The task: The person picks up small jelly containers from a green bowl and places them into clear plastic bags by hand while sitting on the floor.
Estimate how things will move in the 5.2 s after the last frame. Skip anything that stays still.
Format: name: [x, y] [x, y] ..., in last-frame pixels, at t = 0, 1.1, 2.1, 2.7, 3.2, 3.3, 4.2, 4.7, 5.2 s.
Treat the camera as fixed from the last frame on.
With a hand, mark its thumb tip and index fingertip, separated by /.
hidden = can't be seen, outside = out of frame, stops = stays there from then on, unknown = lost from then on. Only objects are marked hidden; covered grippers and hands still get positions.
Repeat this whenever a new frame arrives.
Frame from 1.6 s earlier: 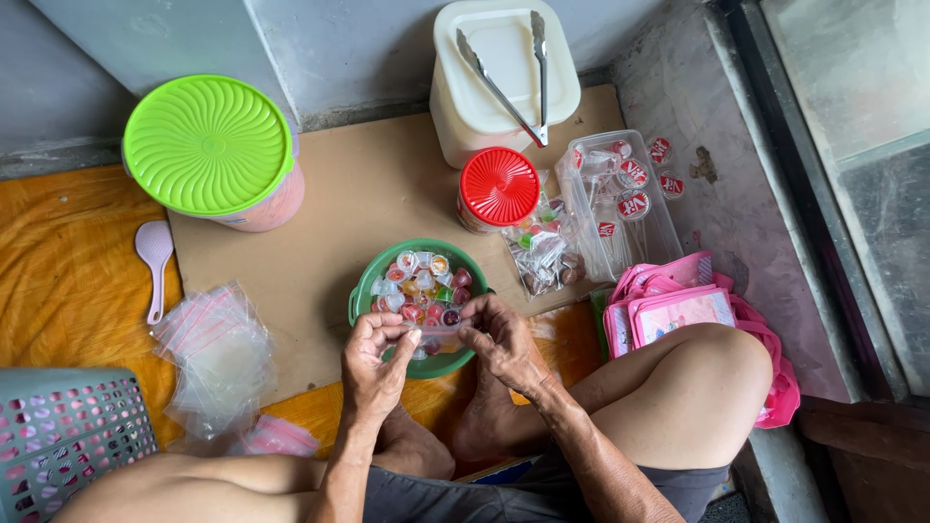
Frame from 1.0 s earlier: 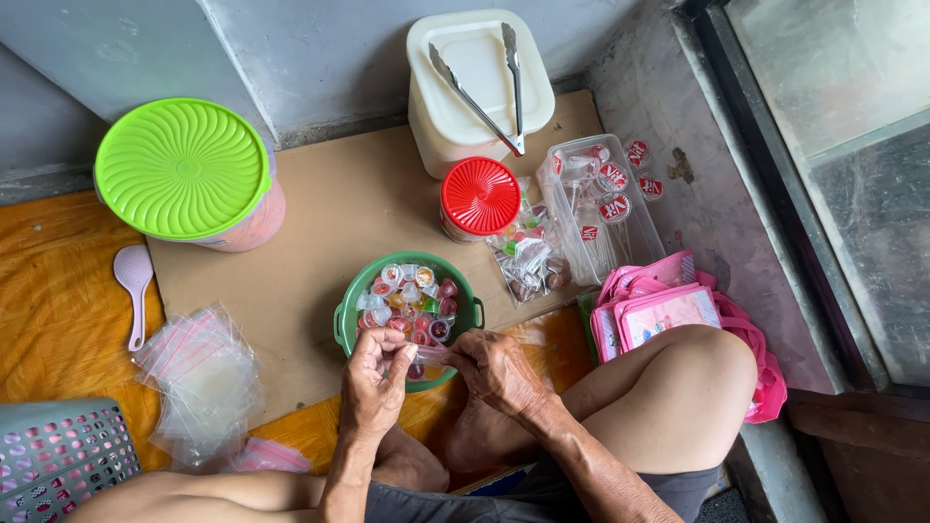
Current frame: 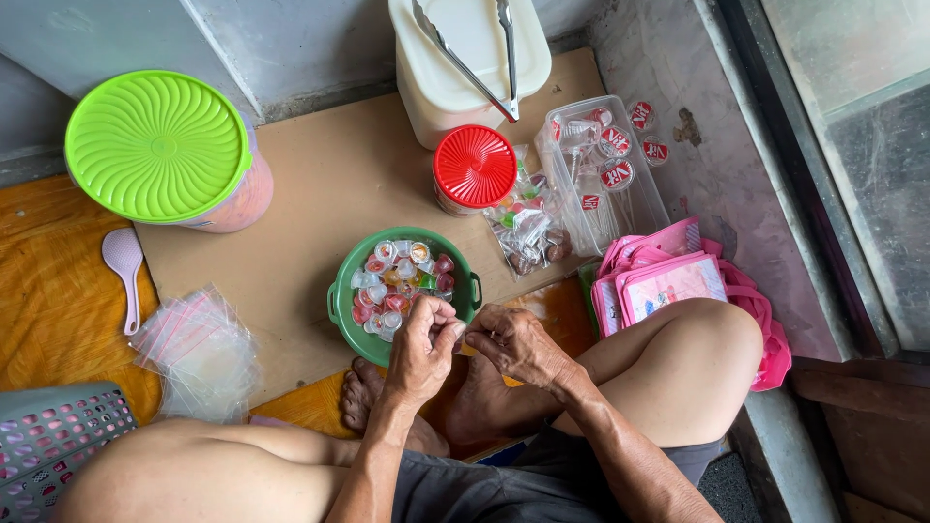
clear plastic zip bag: [462, 334] [524, 232] [530, 243] stops
clear plastic zip bag: hidden hidden [251, 466] [287, 408] [405, 362] [415, 363] [406, 371] [400, 361] [401, 348]
left hand: [457, 322]/[452, 314] [238, 373]/[214, 367] [206, 477]/[214, 485] [303, 440]/[257, 391] [396, 359]/[364, 356] [412, 361]/[389, 358] [398, 379]/[389, 353] [387, 367]/[381, 352] [389, 360]/[385, 351]
right hand: [463, 338]/[469, 344] [542, 240]/[554, 233] [453, 335]/[459, 332] [361, 419]/[357, 371] [417, 362]/[429, 340] [412, 370]/[423, 349] [403, 373]/[406, 375] [405, 368]/[405, 369] [409, 358]/[415, 362]

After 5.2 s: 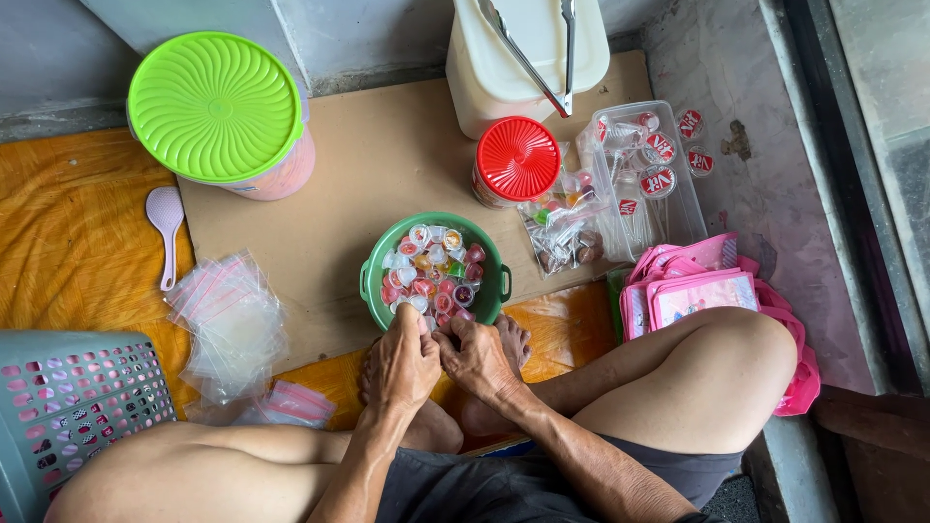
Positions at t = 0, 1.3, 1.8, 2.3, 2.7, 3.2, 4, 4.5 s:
clear plastic zip bag: [432, 328] [439, 323] [402, 335] [347, 328] [338, 317] [357, 316] [348, 308] [358, 300]
green jelly cup: [455, 269] [455, 269] [455, 269] [455, 269] [432, 289] [393, 323] [349, 308] [368, 304]
purple jelly cup: [464, 295] [464, 295] [464, 295] hidden hidden hidden hidden [418, 310]
left hand: [421, 338]/[418, 330] [429, 336]/[429, 331] [412, 312]/[423, 310] [360, 309]/[366, 303] [343, 295]/[354, 296] [364, 292]/[373, 292] [369, 293]/[363, 288] [385, 291]/[373, 282]
right hand: [437, 340]/[442, 345] [446, 334]/[453, 323] [423, 354]/[417, 348] [417, 326]/[418, 324] [461, 280]/[461, 279] [393, 336]/[395, 339] [460, 298]/[462, 300] [426, 309]/[422, 311]

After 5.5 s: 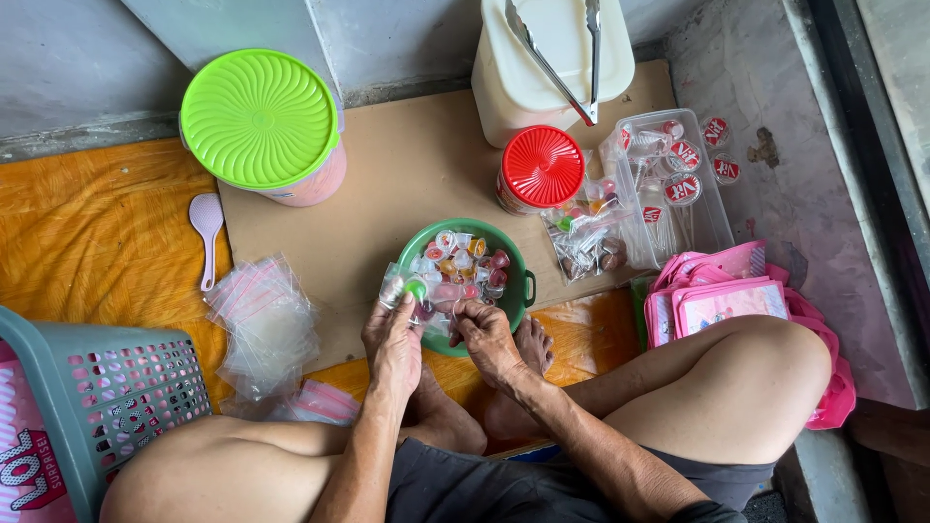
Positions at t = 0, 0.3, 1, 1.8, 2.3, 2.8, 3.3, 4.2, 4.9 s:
green jelly cup: [414, 291] [414, 291] [386, 289] [386, 298] [397, 297] [388, 293] [374, 293] [377, 296] [387, 294]
pink jelly cup: hidden hidden hidden [455, 299] [438, 292] [423, 294] [405, 292] [405, 294] [415, 293]
left hand: [413, 293]/[398, 279] [418, 292]/[403, 283] [409, 292]/[386, 282] [418, 295]/[383, 289] [439, 296]/[394, 281] [437, 302]/[388, 280] [413, 299]/[386, 288] [405, 297]/[386, 291] [417, 294]/[398, 291]
right hand: [454, 318]/[446, 321] [457, 330]/[434, 315] [483, 310]/[483, 300] [455, 311]/[467, 297] [449, 312]/[450, 306] [440, 317]/[435, 320] [455, 304]/[449, 295] [450, 311]/[463, 290] [433, 321]/[436, 304]

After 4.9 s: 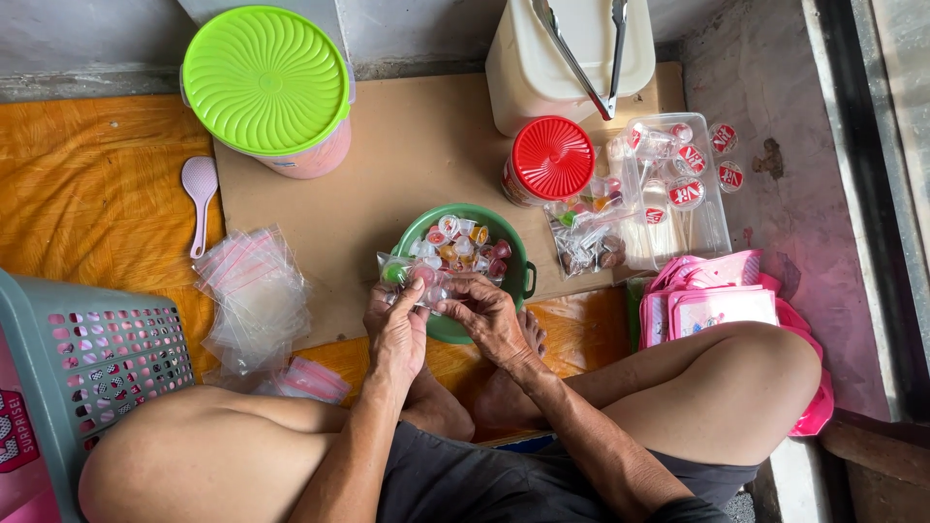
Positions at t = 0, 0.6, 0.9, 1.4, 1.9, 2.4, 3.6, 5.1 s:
clear plastic zip bag: [416, 280] [429, 286] [437, 283] [473, 310] [492, 300] [516, 288] [539, 290] [559, 319]
green jelly cup: [394, 273] [404, 279] [413, 281] hidden hidden hidden hidden hidden
pink jelly cup: [421, 275] [432, 280] [442, 278] hidden hidden hidden hidden hidden
left hand: [424, 275]/[404, 272] [438, 282]/[407, 275] [445, 282]/[415, 276] [472, 299]/[467, 285] [481, 286]/[487, 300] [502, 268]/[512, 285] [526, 288]/[502, 261] [537, 297]/[522, 288]
right hand: [439, 304]/[443, 287] [456, 301]/[446, 303] [457, 294]/[457, 289] [487, 301]/[488, 287] [510, 288]/[520, 271] [523, 279]/[533, 262] [544, 285]/[555, 278] [582, 317]/[580, 327]

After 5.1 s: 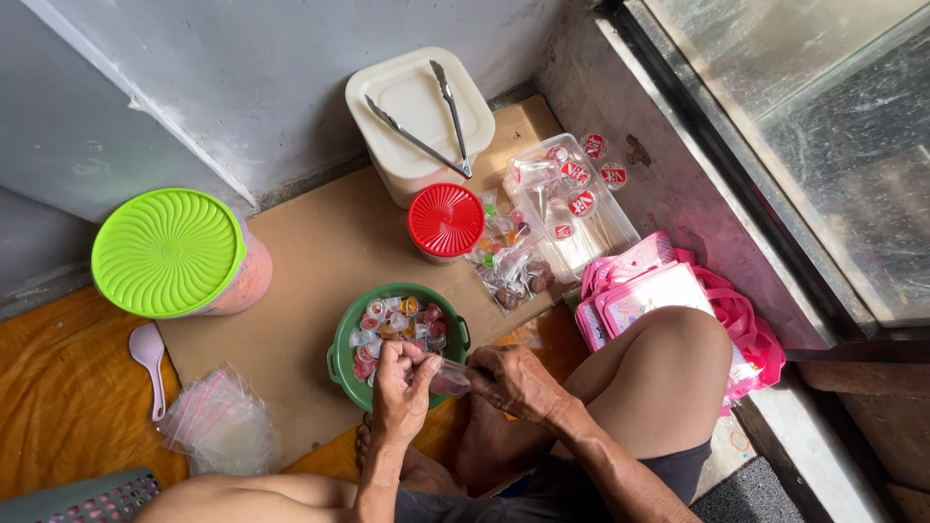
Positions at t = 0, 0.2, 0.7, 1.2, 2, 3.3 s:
clear plastic zip bag: [450, 378] [452, 378] [458, 377] [438, 372] [500, 252] [489, 231]
green jelly cup: hidden hidden hidden [417, 376] [484, 260] hidden
left hand: [435, 361]/[420, 357] [442, 361]/[427, 356] [456, 369]/[422, 336] [436, 383]/[425, 358] [398, 365]/[378, 359] [360, 388]/[365, 391]
right hand: [470, 369]/[474, 377] [474, 379]/[500, 390] [460, 369]/[460, 368] [439, 367]/[443, 361] [515, 251]/[521, 253] [451, 251]/[458, 257]

